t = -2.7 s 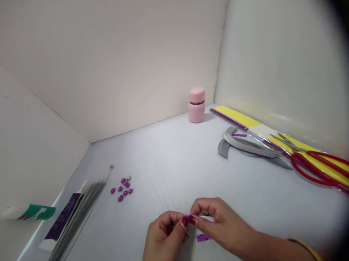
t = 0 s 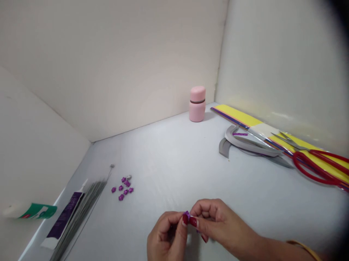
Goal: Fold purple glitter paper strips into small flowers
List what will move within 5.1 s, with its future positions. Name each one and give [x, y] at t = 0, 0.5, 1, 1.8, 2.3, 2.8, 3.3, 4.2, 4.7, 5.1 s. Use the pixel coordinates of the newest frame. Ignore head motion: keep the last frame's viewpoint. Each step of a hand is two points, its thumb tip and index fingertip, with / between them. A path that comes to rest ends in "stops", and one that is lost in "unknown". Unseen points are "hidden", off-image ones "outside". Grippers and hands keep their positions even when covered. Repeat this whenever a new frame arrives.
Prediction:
left hand: [187, 217]/[189, 221] [180, 221]/[189, 216] [189, 219]/[189, 216] [185, 221]/[189, 218] [188, 215]/[189, 218] [184, 220]/[189, 221] [185, 221]/[191, 217] [188, 220]/[189, 214] [185, 210]/[185, 214] [186, 218]/[188, 217]
right hand: [185, 222]/[192, 228] [187, 217]/[190, 221] [187, 212]/[193, 223] [187, 221]/[195, 231] [187, 212]/[191, 225] [186, 216]/[190, 226] [188, 210]/[188, 220] [188, 212]/[192, 225] [187, 215]/[188, 224] [188, 218]/[192, 223]

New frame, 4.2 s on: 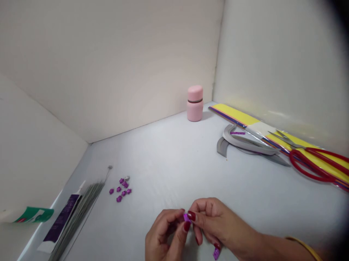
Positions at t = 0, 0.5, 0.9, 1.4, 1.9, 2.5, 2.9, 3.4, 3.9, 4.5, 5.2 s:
left hand: [186, 221]/[186, 214] [182, 211]/[182, 214] [184, 219]/[186, 218] [180, 223]/[189, 218] [191, 221]/[187, 207] [186, 215]/[186, 213] [185, 216]/[186, 215] [182, 219]/[185, 210] [186, 219]/[187, 213] [187, 214]/[186, 216] [188, 216]/[187, 216]
right hand: [185, 212]/[190, 225] [185, 215]/[186, 224] [185, 218]/[190, 223] [183, 220]/[187, 223] [186, 214]/[188, 224] [184, 217]/[191, 228] [188, 220]/[189, 232] [185, 213]/[188, 229] [184, 212]/[192, 228] [183, 215]/[192, 229] [185, 217]/[191, 224]

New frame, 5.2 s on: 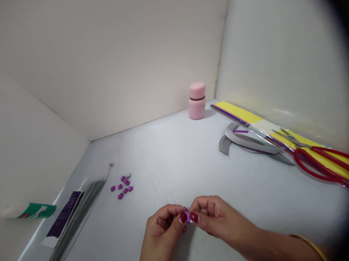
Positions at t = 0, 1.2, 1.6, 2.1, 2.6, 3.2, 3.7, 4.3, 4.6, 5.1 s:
left hand: [190, 215]/[189, 214] [181, 223]/[190, 214] [185, 221]/[190, 212] [189, 215]/[190, 214] [184, 218]/[190, 216] [183, 218]/[185, 206] [189, 217]/[190, 216] [188, 212]/[188, 214] [187, 209]/[187, 212] [187, 210]/[186, 210]
right hand: [187, 215]/[193, 223] [187, 211]/[192, 223] [186, 214]/[189, 223] [186, 214]/[193, 222] [186, 214]/[194, 225] [186, 209]/[189, 222] [186, 212]/[191, 222] [187, 209]/[191, 222] stops

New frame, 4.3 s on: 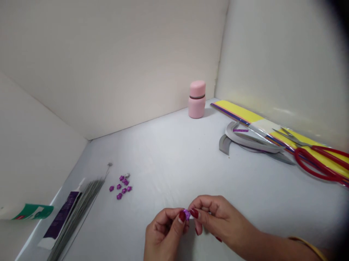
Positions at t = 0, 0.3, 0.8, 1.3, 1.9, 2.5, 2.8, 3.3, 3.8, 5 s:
purple glitter paper strip: [187, 214] [187, 213] [186, 214] [186, 213] [185, 212] [194, 218] [195, 221] [189, 217] stops
left hand: [188, 213]/[188, 215] [187, 210]/[187, 212] [187, 211]/[186, 211] [188, 212]/[186, 211] [187, 214]/[184, 209] [195, 228]/[191, 206] [199, 231]/[193, 207] [196, 221]/[189, 212] [191, 216]/[188, 212] [189, 214]/[188, 220]
right hand: [187, 209]/[192, 223] [188, 208]/[191, 220] [188, 208]/[192, 220] [185, 216]/[191, 221] [187, 215]/[189, 220] [188, 207]/[191, 215] [188, 216]/[193, 220] [190, 209]/[187, 208] [191, 215]/[193, 224] [188, 210]/[194, 219]

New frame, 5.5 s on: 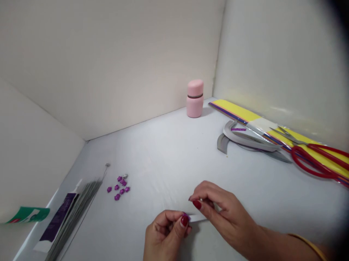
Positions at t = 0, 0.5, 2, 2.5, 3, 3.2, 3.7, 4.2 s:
left hand: [190, 216]/[188, 220] [188, 214]/[186, 214] [180, 224]/[189, 217] [183, 221]/[188, 216] [185, 219]/[182, 213] [186, 223]/[190, 217] [187, 217]/[191, 220] [181, 217]/[185, 217]
right hand: [193, 203]/[190, 210] [191, 213]/[194, 230] [187, 214]/[189, 222] [185, 215]/[188, 230] [188, 217]/[191, 237] [186, 219]/[199, 237] [184, 217]/[201, 235] [184, 217]/[193, 232]

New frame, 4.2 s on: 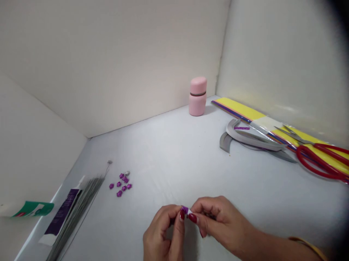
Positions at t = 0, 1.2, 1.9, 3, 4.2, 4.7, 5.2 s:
left hand: [183, 214]/[187, 215] [191, 212]/[189, 210] [182, 220]/[191, 210] [186, 209]/[185, 208] [187, 210]/[184, 208] [185, 211]/[184, 208] [182, 220]/[191, 212]
right hand: [186, 215]/[195, 230] [187, 215]/[193, 226] [190, 214]/[191, 227] [186, 218]/[191, 226] [186, 219]/[194, 226] [186, 218]/[193, 226] [192, 217]/[190, 222]

